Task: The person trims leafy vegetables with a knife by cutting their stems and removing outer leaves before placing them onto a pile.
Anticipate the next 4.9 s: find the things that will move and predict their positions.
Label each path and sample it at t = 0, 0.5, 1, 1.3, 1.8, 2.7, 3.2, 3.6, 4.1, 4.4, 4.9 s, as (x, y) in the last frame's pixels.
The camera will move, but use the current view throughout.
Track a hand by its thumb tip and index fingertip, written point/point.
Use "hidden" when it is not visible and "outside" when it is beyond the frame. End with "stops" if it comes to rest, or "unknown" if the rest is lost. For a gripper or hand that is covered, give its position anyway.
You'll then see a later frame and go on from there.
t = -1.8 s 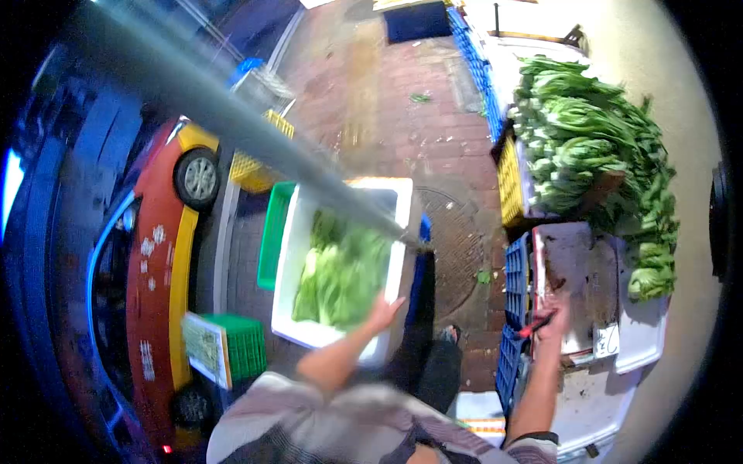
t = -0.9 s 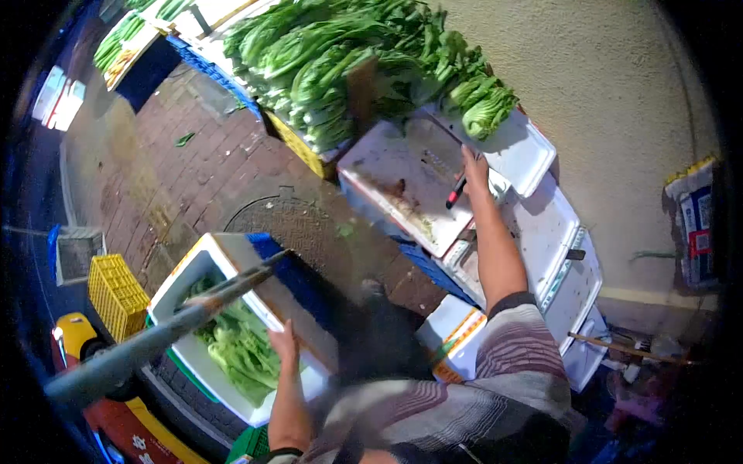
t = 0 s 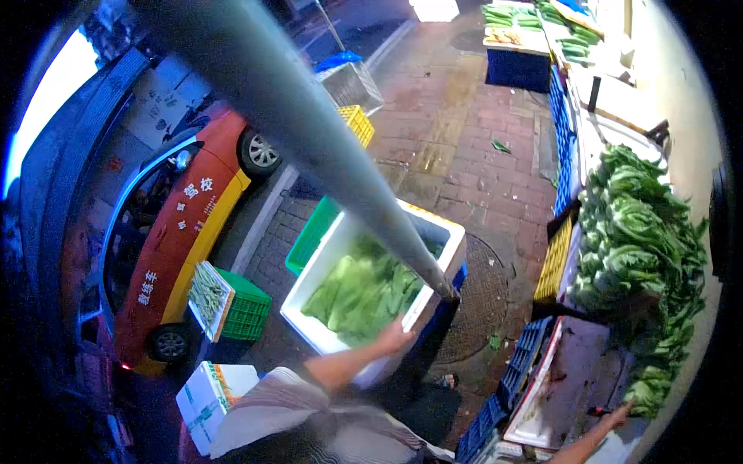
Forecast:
knife with red and black handle: (601, 411) (474, 406) (370, 369) (355, 311) (348, 313) (347, 273) (351, 302) (329, 318) (286, 297) (273, 263) (249, 267)
large head of leafy greens: hidden hidden (343, 285) (343, 285) (343, 285) (331, 287) (330, 294) (321, 271) (291, 265) (270, 265) (266, 265)
left hand: (413, 333)/(405, 321) (405, 334)/(403, 328) (333, 312)/(335, 311) (322, 307)/(323, 308) (332, 316)/(329, 316) (310, 306)/(314, 307) (317, 313)/(324, 315) (314, 293)/(326, 286) (273, 270)/(285, 263) (250, 266)/(263, 260) (247, 262)/(257, 254)
right hand: (638, 389)/(630, 394) (494, 377)/(490, 378) (363, 353)/(368, 349) (345, 287)/(356, 286) (347, 295)/(351, 298) (333, 262)/(343, 259) (349, 278)/(358, 277) (339, 289)/(341, 294) (286, 272)/(294, 266) (267, 243)/(276, 241) (246, 272)/(254, 249)

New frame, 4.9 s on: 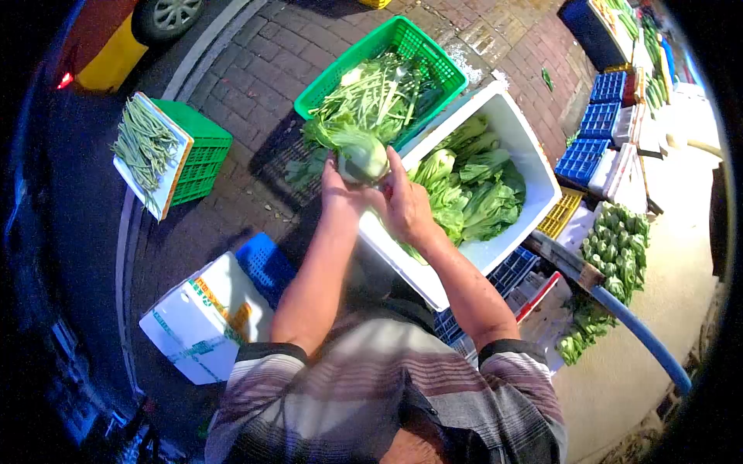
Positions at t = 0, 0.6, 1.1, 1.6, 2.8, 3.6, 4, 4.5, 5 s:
knife with red and black handle: (378, 186) (380, 175) (384, 178) (416, 204) (500, 224) hidden hidden (518, 375) (534, 359)
large head of leafy greens: (352, 151) (355, 156) (356, 152) (334, 145) (432, 234) (426, 189) (517, 282) (546, 379) (554, 361)
left hand: (333, 149)/(358, 137) (337, 151)/(358, 141) (336, 149)/(354, 141) (316, 147)/(333, 135) (418, 239)/(426, 246) (393, 208)/(402, 200) (496, 313)/(487, 294) (545, 347)/(544, 337) (468, 241)/(457, 238)
right hand: (371, 194)/(394, 149) (381, 190)/(393, 153) (382, 184)/(393, 151) (395, 152)/(392, 141) (494, 215)/(492, 202) (460, 244)/(462, 217) (495, 325)/(498, 310) (533, 380)/(534, 375) (552, 357)/(547, 360)

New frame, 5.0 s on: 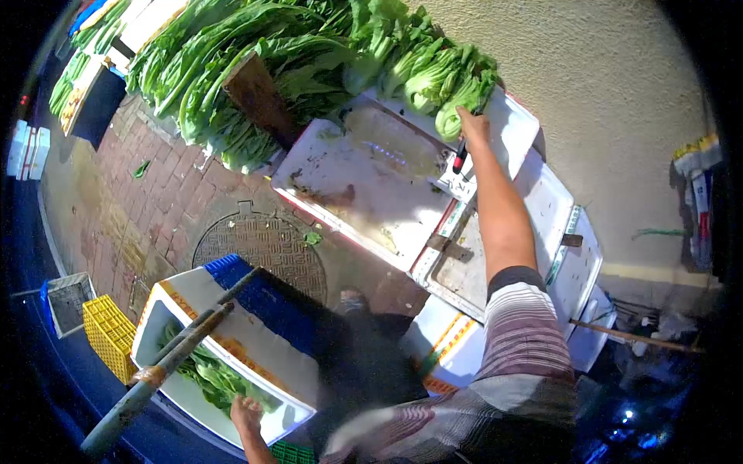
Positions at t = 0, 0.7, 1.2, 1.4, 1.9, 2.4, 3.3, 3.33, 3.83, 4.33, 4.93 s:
knife with red and black handle: (461, 154) (470, 189) (362, 374) (342, 399) (274, 432) outside outside outside outside outside (171, 460)
slim head of leafy greens: hidden hidden (245, 393) (242, 393) (206, 435) outside outside outside (225, 463) (234, 459) outside
left hand: (235, 396)/(240, 395) (251, 396)/(254, 394) (262, 410)/(247, 410) (264, 404)/(241, 402) (210, 434)/(213, 426) outside outside/(212, 461) outside/(212, 461) (218, 463)/(215, 458) (233, 457)/(230, 452) outside
right hand: (459, 110)/(466, 119) (466, 133)/(467, 135) (329, 346)/(332, 356) (314, 373)/(322, 387) (248, 417)/(259, 421) outside outside outside outside outside outside/(182, 456)

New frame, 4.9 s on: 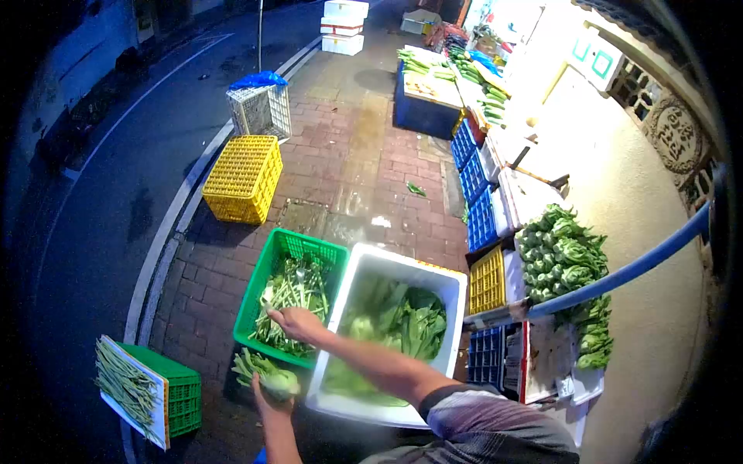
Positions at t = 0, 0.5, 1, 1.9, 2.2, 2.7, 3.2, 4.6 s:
knife with red and black handle: (271, 310) hidden hidden (584, 395) (561, 397) (578, 392) (492, 443) (434, 406)
slim head of leafy greens: (267, 376) (311, 362) (398, 353) (605, 379) (590, 373) stops
dark-leaved head of greens: hidden hidden hidden hidden hidden hidden (427, 324) (402, 345)
left hand: (253, 376)/(267, 365) (296, 353)/(311, 345) (390, 344)/(400, 345) (517, 362)/(510, 362) (442, 361)/(432, 361) (431, 372)/(413, 372) (434, 344)/(409, 331) (385, 354)/(386, 353)
right hand: (269, 312)/(288, 328) (373, 369)/(371, 380) (451, 395)/(447, 390) (598, 385)/(595, 386) (581, 377)/(577, 380) (599, 377)/(594, 379) (498, 416)/(491, 419) (417, 381)/(425, 366)

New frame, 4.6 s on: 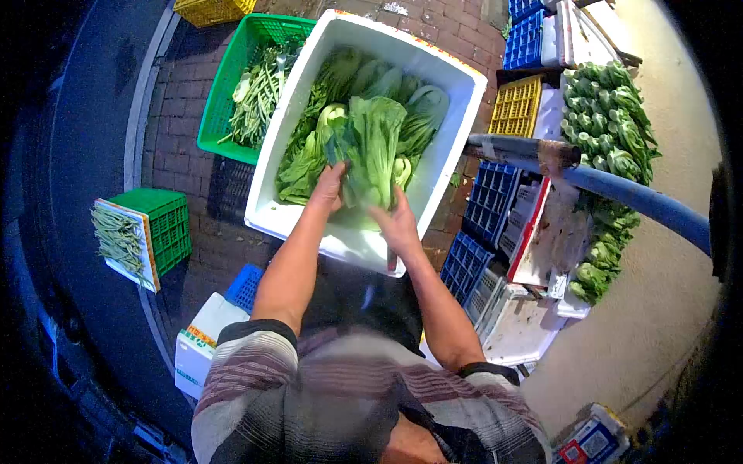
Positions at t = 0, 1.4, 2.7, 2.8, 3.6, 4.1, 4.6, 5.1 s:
knife with red and black handle: (392, 255) hidden (342, 210) (346, 214) (510, 354) (559, 330) (556, 317) (533, 348)
dark-leaved head of greens: (369, 151) (353, 144) (223, 186) (233, 185) (549, 286) (595, 307) (596, 295) (585, 298)
pale head of leafy greens: hidden hidden (307, 153) (312, 159) (561, 324) (590, 326) (590, 310) (583, 310)
left hand: (345, 160)/(350, 158) (327, 145)/(351, 141) (207, 206)/(229, 194) (214, 200)/(235, 190) (548, 308)/(541, 295) (591, 317)/(593, 299) (584, 309)/(594, 300) (538, 296)/(534, 285)
right hand: (376, 211)/(395, 190) (350, 195)/(375, 155) (316, 181)/(324, 180) (324, 176)/(325, 182) (539, 330)/(534, 318) (578, 322)/(574, 320) (574, 312)/(573, 312) (549, 329)/(546, 323)

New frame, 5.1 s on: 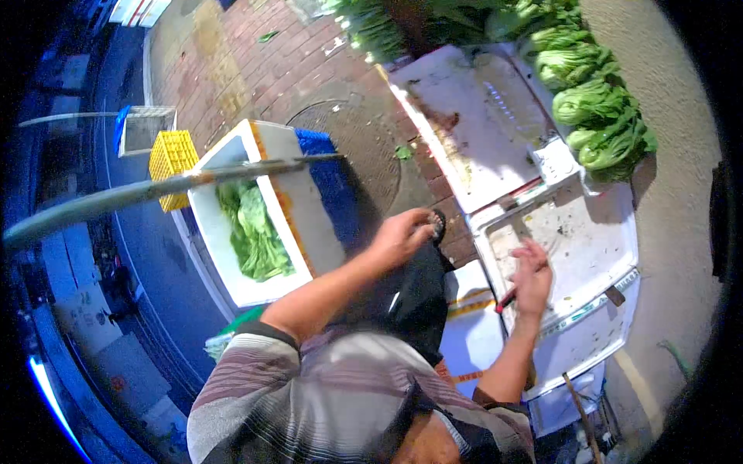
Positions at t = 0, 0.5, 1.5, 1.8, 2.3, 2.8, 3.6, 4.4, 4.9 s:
knife with red and black handle: (509, 297) (319, 317) (211, 254) (235, 226) (260, 224) (251, 234) (224, 279) hidden hidden
loose green leaf: (255, 210) (255, 210) (230, 187) (220, 221) stops
thick-stemmed head of greens: hidden (244, 243) (244, 243) (244, 243) (254, 240) (245, 246) (230, 264) (209, 263) (207, 264)
left hand: (430, 228)/(426, 216) (260, 271)/(260, 268) (247, 281)/(248, 277) (240, 283)/(242, 279) (238, 284)/(239, 281) (241, 284)/(240, 281) (211, 278)/(221, 258) (192, 276)/(199, 258) (188, 277)/(197, 259)
right hand: (517, 253)/(522, 242) (287, 288)/(298, 278) (194, 240)/(200, 237) (216, 219)/(221, 215) (241, 220)/(249, 213) (235, 231)/(238, 216) (230, 282)/(209, 266) (204, 289)/(197, 259) (200, 289)/(198, 258)

